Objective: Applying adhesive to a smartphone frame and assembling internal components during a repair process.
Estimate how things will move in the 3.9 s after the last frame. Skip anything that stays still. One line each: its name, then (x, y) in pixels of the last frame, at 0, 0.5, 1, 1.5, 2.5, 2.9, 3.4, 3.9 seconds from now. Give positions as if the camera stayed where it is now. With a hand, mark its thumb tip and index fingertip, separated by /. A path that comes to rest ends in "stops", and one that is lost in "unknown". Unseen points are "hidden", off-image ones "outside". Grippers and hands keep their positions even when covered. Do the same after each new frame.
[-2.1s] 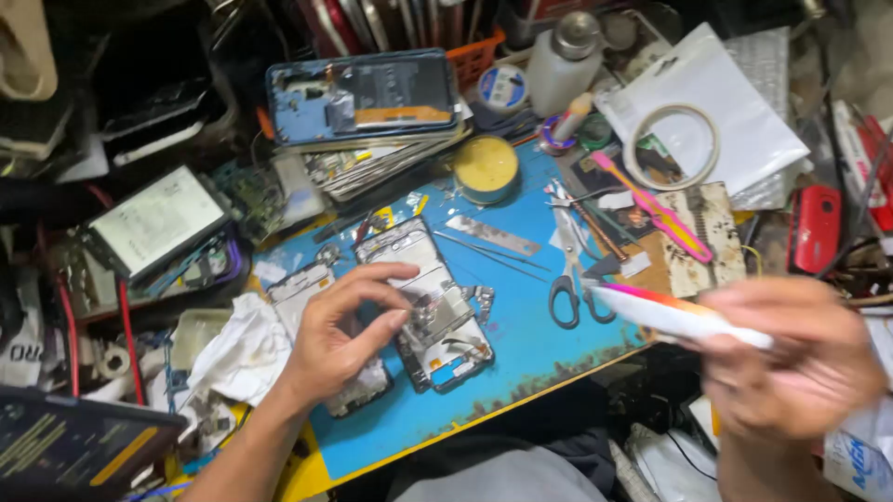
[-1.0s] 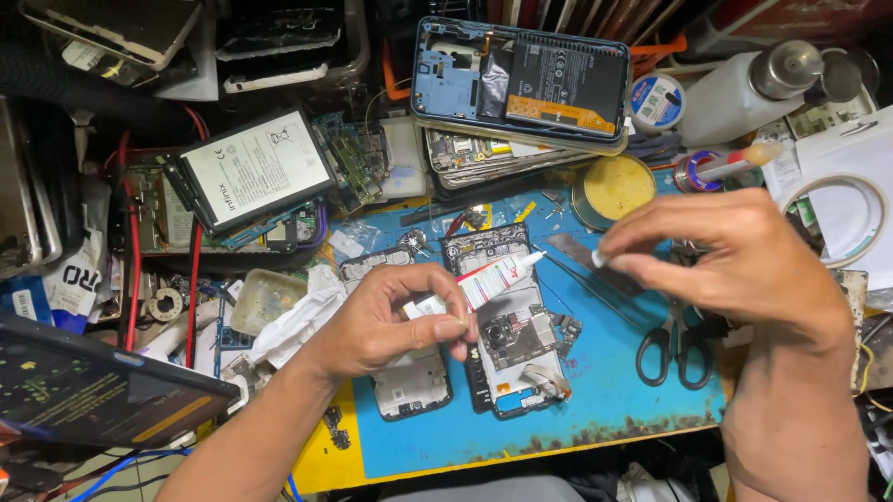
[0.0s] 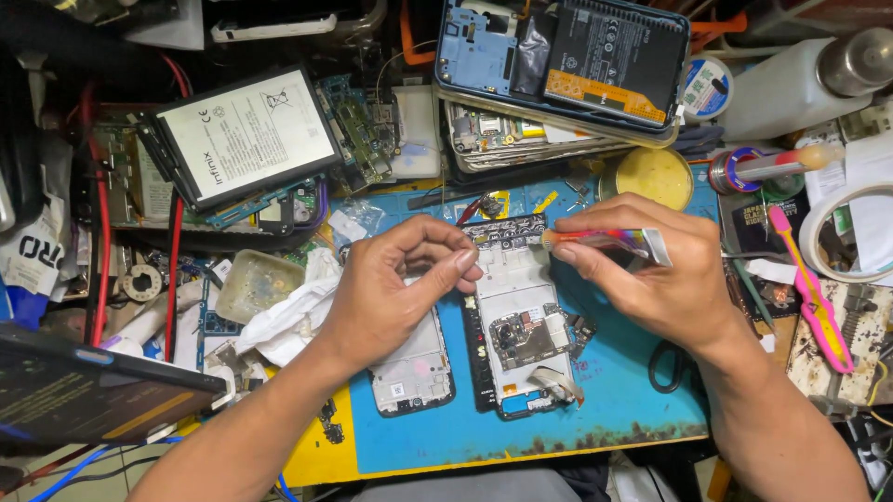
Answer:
glue tube: (610, 243) (599, 246) (593, 252) (600, 255) (596, 254) (586, 253) stops
right hand: (561, 248)/(565, 229) (550, 249)/(556, 233) (546, 253)/(548, 237) (551, 256)/(554, 237) (544, 249)/(548, 236) (538, 250)/(540, 234) (539, 252)/(545, 240) (539, 255)/(541, 245)

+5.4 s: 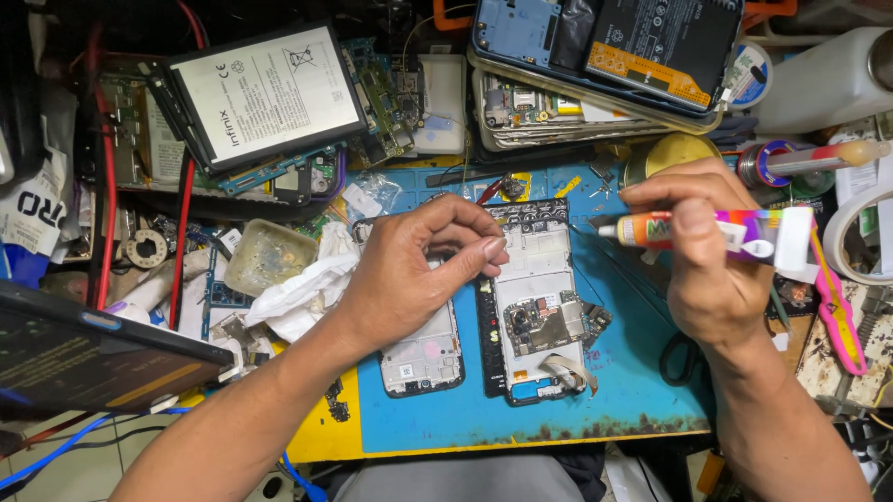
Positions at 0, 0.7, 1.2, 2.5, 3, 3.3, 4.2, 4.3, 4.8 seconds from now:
glue tube: (712, 233) (601, 260) (594, 269) (595, 299) (595, 298) (600, 291) (697, 205) (697, 202) (608, 253)
tiny dark phone component: hidden hidden hidden (523, 266) (526, 265) (528, 262) (613, 219) (613, 219) (553, 225)
left hand: (495, 244)/(494, 242) (497, 245)/(490, 241) (496, 243)/(489, 242) (517, 277)/(513, 264) (515, 276)/(513, 264) (516, 277)/(517, 272) (504, 253)/(502, 238) (503, 253)/(502, 239) (502, 254)/(502, 246)
right hand: (691, 204)/(637, 202) (543, 249)/(552, 234) (535, 255)/(545, 242) (527, 287)/(534, 264) (528, 282)/(538, 264) (531, 279)/(538, 261) (634, 233)/(615, 216) (632, 234)/(615, 215) (560, 234)/(560, 218)

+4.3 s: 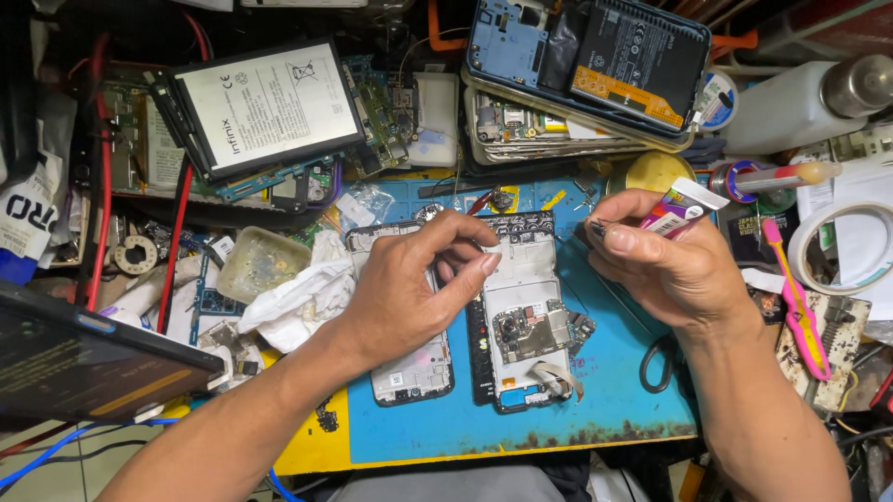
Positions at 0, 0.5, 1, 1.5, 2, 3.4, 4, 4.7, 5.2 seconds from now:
glue tube: (673, 213) (591, 260) (577, 261) (579, 271) (556, 288) (707, 251) (663, 252) (655, 242) (626, 241)
tiny dark phone component: (596, 229) (539, 234) (525, 239) (528, 239) (521, 238) (529, 236) stops
left hand: (492, 259)/(491, 246) (491, 260)/(491, 253) (495, 267)/(495, 254) (496, 266)/(494, 255) (499, 270)/(495, 259) (493, 272)/(508, 255) (496, 268)/(507, 246) stops
right hand: (614, 242)/(597, 225) (546, 242)/(545, 228) (536, 246)/(533, 229) (542, 259)/(534, 236) (566, 258)/(534, 236) (676, 213)/(624, 220) (633, 221)/(594, 232) (615, 218)/(602, 220) (574, 229)/(589, 215)

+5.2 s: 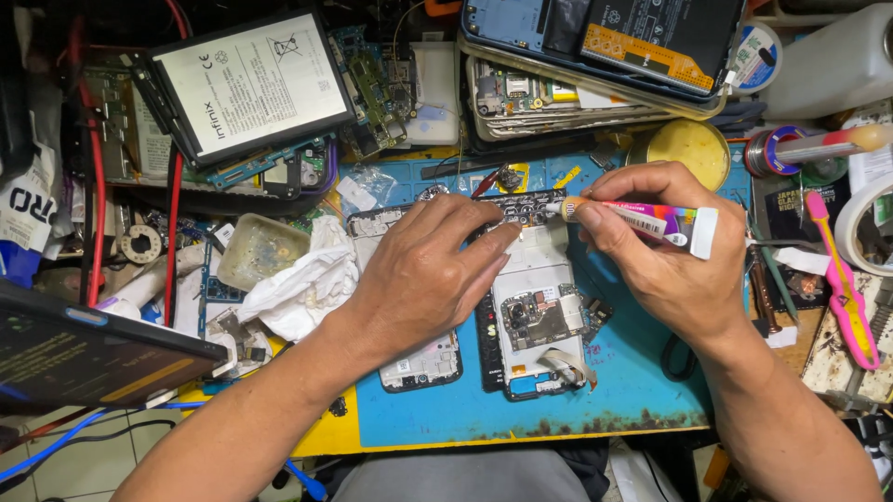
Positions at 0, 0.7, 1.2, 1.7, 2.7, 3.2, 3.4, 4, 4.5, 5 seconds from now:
glue tube: (642, 222) (611, 224) (605, 227) (604, 229) (711, 213) (797, 205) (821, 195) (739, 170) (727, 201) (584, 384)
left hand: (503, 249)/(512, 227) (501, 251)/(513, 229) (502, 251)/(511, 229) (500, 250)/(511, 230) (499, 248)/(511, 220) (514, 242)/(551, 198) (486, 228)/(512, 174) (442, 218)/(463, 207) (379, 356)/(364, 331) (562, 383)/(588, 298)
right hand: (585, 209)/(601, 193) (557, 216)/(574, 205) (553, 220)/(569, 208) (550, 222)/(567, 210) (660, 187)/(688, 181) (760, 172)/(789, 165) (785, 160)/(802, 152) (716, 154)/(721, 138) (692, 181)/(705, 168) (565, 400)/(598, 382)

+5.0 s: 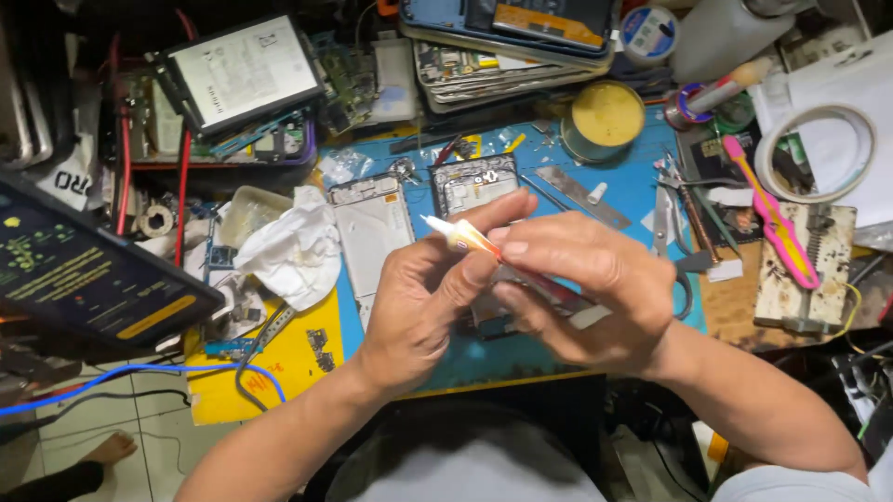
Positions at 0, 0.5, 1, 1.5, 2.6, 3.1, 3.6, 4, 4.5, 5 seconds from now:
glue tube: (513, 268) (460, 206) (459, 224) (460, 226) (487, 246) (506, 246) (624, 193) (619, 192) stops
small white tube cap: (597, 192) (597, 202) (525, 197) (526, 196) (516, 242) (536, 243) (674, 205) (675, 209) stops
left hand: (490, 260)/(518, 210) (487, 212)/(498, 188) (480, 229)/(504, 197) (481, 228)/(507, 199) (501, 263)/(504, 230) (512, 263)/(526, 185) (448, 211)/(439, 166) (417, 178)/(419, 141) (383, 333)/(354, 280) (393, 339)/(371, 305)
right hand: (501, 286)/(516, 253) (597, 208)/(594, 188) (534, 203)/(530, 188) (531, 202)/(534, 190) (522, 257)/(518, 232) (535, 247)/(537, 231) (683, 208)/(684, 205) (533, 228)/(536, 216) (425, 244)/(410, 210) (377, 211)/(378, 169)

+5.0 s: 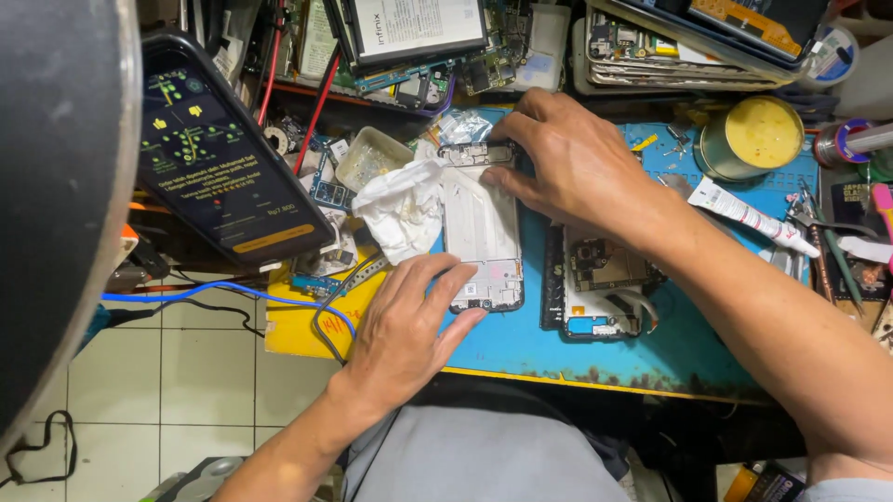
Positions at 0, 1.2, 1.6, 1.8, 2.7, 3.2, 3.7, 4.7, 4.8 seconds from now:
bare silver phone frame: (481, 227) (602, 76) (594, 265) (572, 219) (544, 204) (544, 209) stops
metal tweezers: hidden hidden hidden hidden (702, 212) (793, 161) (844, 88) (641, 169) (640, 170)
left hand: (480, 308)/(471, 268) (436, 91)/(569, 67) (575, 226)/(590, 274) (570, 204)/(576, 216) (550, 168)/(536, 184) (545, 169)/(559, 162) (544, 174)/(534, 183) (545, 178)/(541, 166) (548, 184)/(543, 171)
right hand: (489, 176)/(498, 133) (689, 159)/(689, 93) (660, 233)/(613, 191) (713, 192)/(716, 135) (742, 235)/(747, 254) (843, 186)/(875, 172) outside (649, 182)/(641, 169) (642, 186)/(636, 173)

